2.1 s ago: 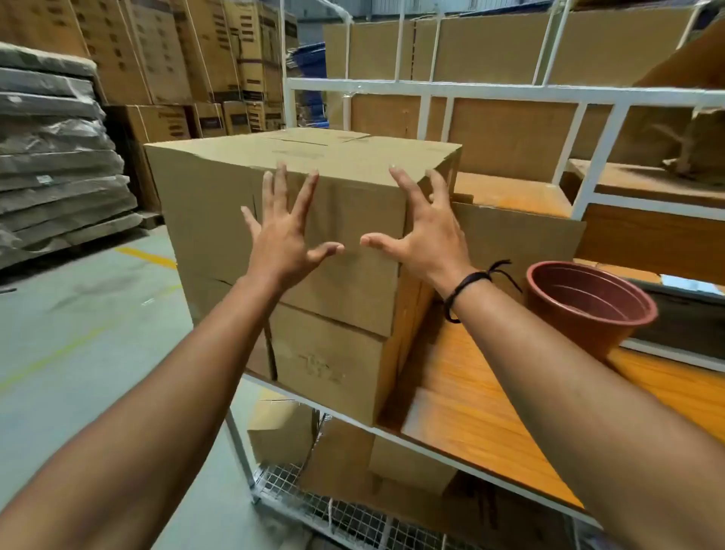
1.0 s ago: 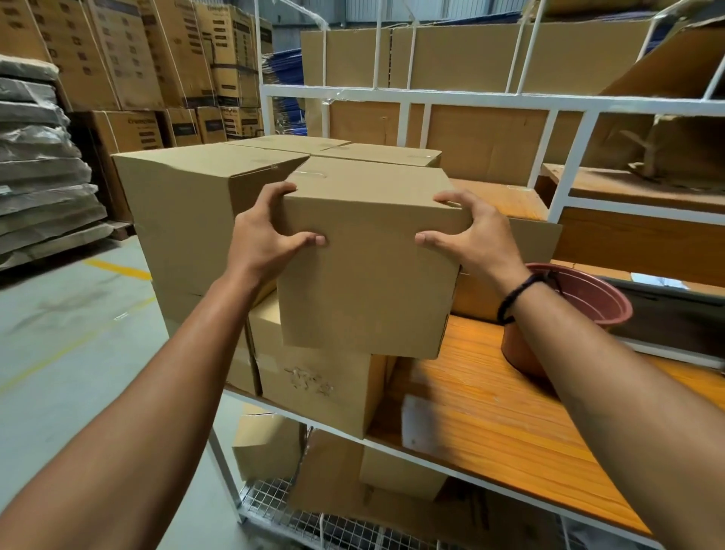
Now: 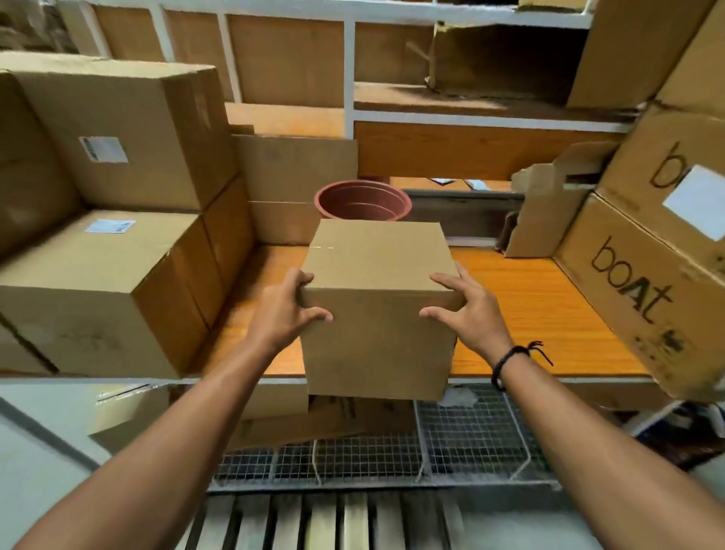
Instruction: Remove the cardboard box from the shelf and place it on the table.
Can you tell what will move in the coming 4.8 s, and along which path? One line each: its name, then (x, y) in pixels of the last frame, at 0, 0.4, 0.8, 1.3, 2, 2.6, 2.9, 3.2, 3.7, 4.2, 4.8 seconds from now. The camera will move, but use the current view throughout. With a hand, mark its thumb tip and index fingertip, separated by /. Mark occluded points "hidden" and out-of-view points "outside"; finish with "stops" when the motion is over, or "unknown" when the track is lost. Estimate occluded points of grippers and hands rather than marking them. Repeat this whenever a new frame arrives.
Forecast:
plain brown cardboard box: (377, 304) (375, 299) (374, 294) (390, 283) (404, 274) (417, 295) (429, 306) (426, 310) (428, 312) (422, 312) (421, 311)
white barcode label: hidden hidden hidden hidden hidden hidden hidden (417, 236) (420, 255) (417, 256) (414, 258)
left hand: (335, 316)/(310, 281) (338, 318)/(314, 287) (323, 235)/(322, 237) (357, 261)/(339, 230) (369, 242)/(329, 201) (376, 259)/(356, 214) (388, 273)/(369, 227) (392, 286)/(382, 244) (388, 278)/(376, 255) (404, 271)/(389, 246) (410, 273)/(388, 238)
right hand: (420, 315)/(430, 278) (419, 322)/(426, 287) (433, 246)/(432, 243) (419, 264)/(438, 234) (431, 241)/(466, 197) (453, 281)/(482, 220) (470, 264)/(486, 234) (479, 275)/(483, 264) (465, 292)/(475, 265) (427, 271)/(432, 243) (415, 254)/(396, 247)

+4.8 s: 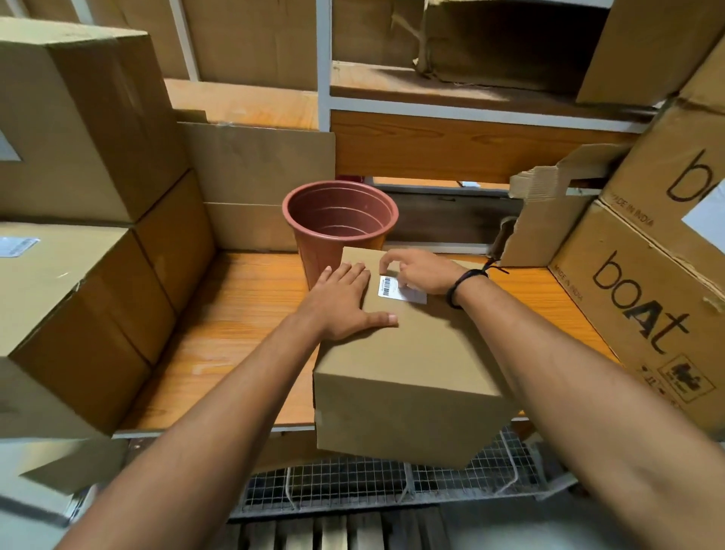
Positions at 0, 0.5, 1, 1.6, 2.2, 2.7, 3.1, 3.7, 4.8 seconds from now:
plain brown cardboard box: (410, 357) (411, 358) (411, 358) (411, 354) (413, 352) (415, 354) (418, 361) (405, 342) (408, 349)
white barcode label: (402, 290) (402, 290) (403, 290) (403, 290) (408, 282) (402, 253) (401, 261) (383, 213) hidden
left hand: (397, 315)/(369, 264) (397, 314)/(370, 263) (398, 314)/(371, 261) (397, 314)/(369, 260) (395, 315)/(367, 262) (398, 289)/(371, 281) (392, 263)/(385, 262) (382, 287)/(383, 270) (382, 282)/(382, 268)
right hand: (403, 285)/(379, 276) (399, 277)/(377, 276) (397, 269)/(372, 274) (393, 276)/(382, 275) (393, 275)/(381, 277) (402, 235)/(400, 235) (411, 247)/(412, 247) (402, 221)/(398, 217) (368, 236)/(366, 221)

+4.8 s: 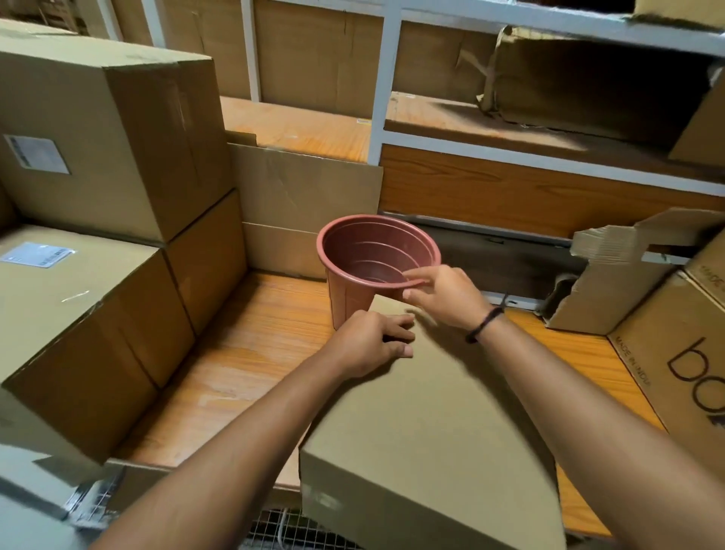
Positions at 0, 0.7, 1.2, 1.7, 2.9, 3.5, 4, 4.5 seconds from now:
plain brown cardboard box: (433, 437) (465, 463) outside (599, 512) (558, 450) (527, 417) (522, 401) (621, 366)
left hand: (411, 348)/(414, 329) (394, 434)/(385, 355) (544, 544)/(477, 378) (585, 437)/(523, 324) (496, 449)/(490, 392) (450, 375)/(455, 338) (601, 546)/(535, 399) (597, 399)/(581, 333)
right hand: (403, 291)/(402, 272) (487, 389)/(483, 345) (507, 549)/(465, 395) (500, 469)/(535, 389) (612, 526)/(654, 487) (579, 448)/(609, 413) (634, 382)/(651, 357) (705, 368)/(718, 362)

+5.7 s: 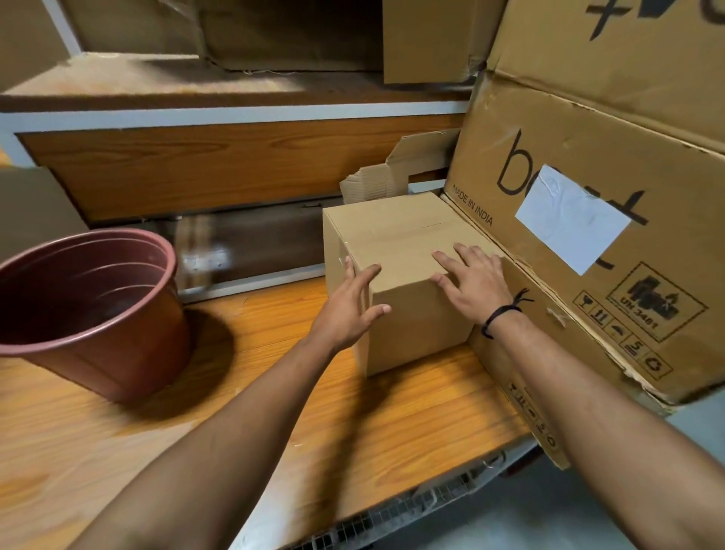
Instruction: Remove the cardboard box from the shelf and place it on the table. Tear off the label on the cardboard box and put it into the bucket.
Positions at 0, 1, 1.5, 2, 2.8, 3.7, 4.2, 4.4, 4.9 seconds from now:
left hand: (389, 304)/(378, 260) outside unknown
right hand: (436, 274)/(437, 252) outside unknown

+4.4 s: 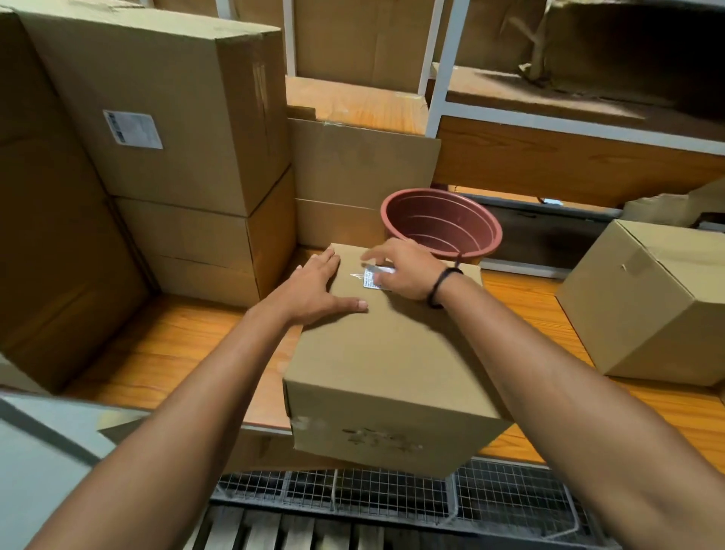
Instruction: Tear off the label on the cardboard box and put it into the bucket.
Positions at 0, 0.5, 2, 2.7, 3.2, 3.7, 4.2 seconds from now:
white barcode label: (378, 277) (388, 280) (471, 234) (442, 225) hidden hidden hidden
left hand: (369, 301)/(340, 250) (368, 301)/(341, 247) (374, 298)/(371, 266) (413, 298)/(415, 263) (412, 300)/(415, 264) (352, 280)/(359, 270) (353, 394)/(327, 303)
right hand: (373, 275)/(363, 259) (382, 270)/(369, 264) (484, 229)/(485, 224) (447, 212)/(463, 217) (445, 214)/(448, 217) (443, 323)/(449, 300) (453, 330)/(464, 300)

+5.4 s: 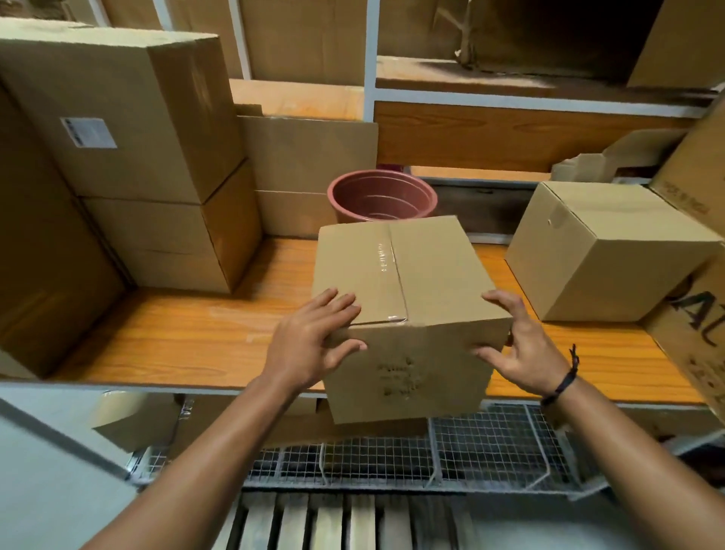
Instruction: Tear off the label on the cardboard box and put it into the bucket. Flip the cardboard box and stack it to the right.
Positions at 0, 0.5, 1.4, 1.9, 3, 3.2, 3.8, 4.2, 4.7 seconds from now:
brown cardboard box with scuff mark: (406, 315) (410, 318) (645, 349) (721, 328) outside outside (724, 318) (724, 318) hidden
left hand: (366, 341)/(356, 297) (371, 353)/(354, 290) (627, 395)/(599, 333) (714, 371)/(682, 312) (698, 325)/(679, 292) (701, 325)/(671, 287) (441, 265)/(418, 228) (193, 234)/(158, 197) (115, 142)/(52, 86)
right hand: (470, 351)/(482, 294) (478, 354)/(492, 304) outside outside outside outside (490, 263)/(481, 226) (271, 244)/(276, 193) (129, 129)/(165, 49)

